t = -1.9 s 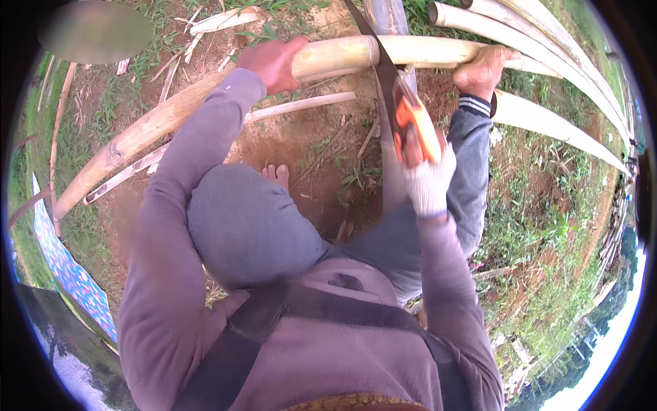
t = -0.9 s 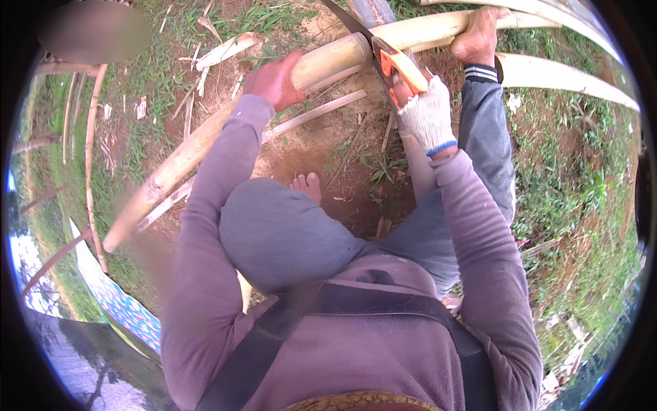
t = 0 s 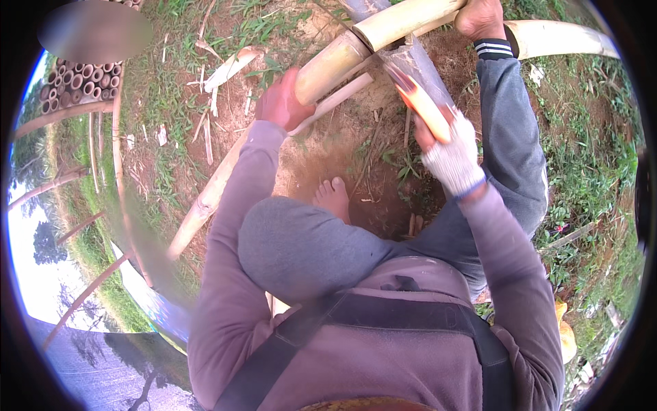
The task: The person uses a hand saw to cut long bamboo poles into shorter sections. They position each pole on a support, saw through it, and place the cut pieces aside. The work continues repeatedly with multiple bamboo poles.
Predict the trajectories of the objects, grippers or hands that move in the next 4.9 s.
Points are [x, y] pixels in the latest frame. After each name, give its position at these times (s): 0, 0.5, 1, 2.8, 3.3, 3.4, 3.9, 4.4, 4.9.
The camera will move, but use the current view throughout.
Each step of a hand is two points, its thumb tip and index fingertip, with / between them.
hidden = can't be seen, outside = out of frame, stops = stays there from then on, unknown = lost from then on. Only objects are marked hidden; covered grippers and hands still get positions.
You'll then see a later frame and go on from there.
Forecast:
hand saw with orange handle: [394, 75] [393, 71] [378, 56] [249, 337] stops
thick yellowish bamboo section: [234, 159] [237, 155] [234, 164] [218, 276] [228, 279] [228, 303] [262, 321] [265, 333] [266, 324]
left hand: [312, 105]/[298, 70] [310, 104]/[298, 67] [308, 106]/[294, 70] [227, 228]/[225, 246] [235, 236]/[243, 230] [232, 258]/[244, 254] [251, 304]/[254, 319] [296, 259]/[268, 254] [294, 250]/[266, 248]
right hand: [418, 122]/[420, 120] [415, 128]/[416, 117] [398, 103]/[405, 97] [418, 139]/[407, 103] [384, 93]/[383, 80] [326, 106]/[318, 114] [369, 117]/[363, 116] [384, 159]/[385, 151] [382, 168]/[388, 159]

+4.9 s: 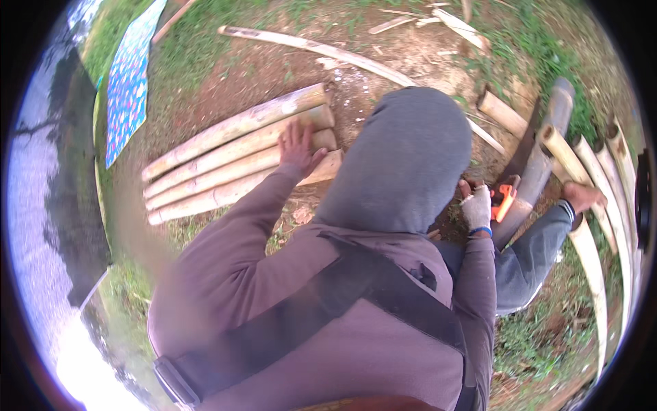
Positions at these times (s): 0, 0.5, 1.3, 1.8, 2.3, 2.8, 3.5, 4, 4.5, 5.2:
hand saw with orange handle: [516, 164] [516, 164] [516, 164] [516, 164] [516, 164] [516, 164] [516, 164] [516, 164] [516, 164] [509, 186]
thick yellowish bamboo section: [238, 170] [259, 163] [294, 152] [294, 152] [294, 152] [294, 152] [294, 152] hidden hidden hidden
long greenish-yellow bamboo pole: hidden [592, 183] [572, 145] [494, 92] [456, 61] [456, 61] [456, 61] [456, 61] [495, 102] [487, 82]
thin split bamboo measuring strip: [323, 49] [323, 49] [323, 49] [323, 49] [323, 49] [363, 80] [431, 58] [458, 69] [478, 77] [473, 62]
left hand: [326, 151]/[307, 123] [467, 105]/[474, 84] [428, 54]/[458, 31] [307, 31]/outside [401, 99]/[412, 78] [373, 80]/[387, 65] [496, 110]/[489, 102] [510, 117]/[519, 99] [501, 119]/[522, 96] [475, 77]/[501, 60]
right hand: [461, 182]/[465, 182] [459, 181]/[463, 184] [556, 182]/[543, 174] [493, 84]/[479, 85] [498, 164]/[502, 164] [485, 157]/[510, 141] [560, 196]/[572, 181] [574, 187]/[581, 173] [564, 176]/[574, 168] [483, 240]/[493, 236]

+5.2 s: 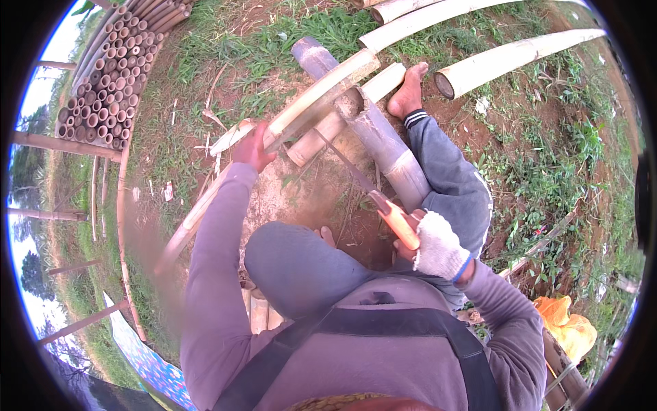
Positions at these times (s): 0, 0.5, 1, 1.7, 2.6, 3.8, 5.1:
hand saw with orange handle: [370, 190] [446, 155] [391, 114] [388, 106] [379, 98] [382, 109] [405, 106]
long greenish-yellow bamboo pole: [287, 134] [272, 162] [276, 167] [273, 168] [274, 164] [255, 175] [268, 165]
thin split bamboo measuring strip: [267, 139] [259, 167] [263, 163] [266, 159] [266, 156] [282, 185] [282, 185]
left hand: [274, 155]/[265, 121] [266, 182]/[258, 152] [269, 179]/[263, 150] [269, 178]/[264, 150] [269, 178]/[263, 149] [294, 162]/[282, 137] [318, 137]/[312, 118]
right hand: [401, 248]/[406, 232] [454, 216]/[460, 206] [413, 165]/[415, 157] [416, 152]/[419, 153] [416, 134]/[412, 135] [408, 142]/[413, 130] [441, 136]/[442, 124]

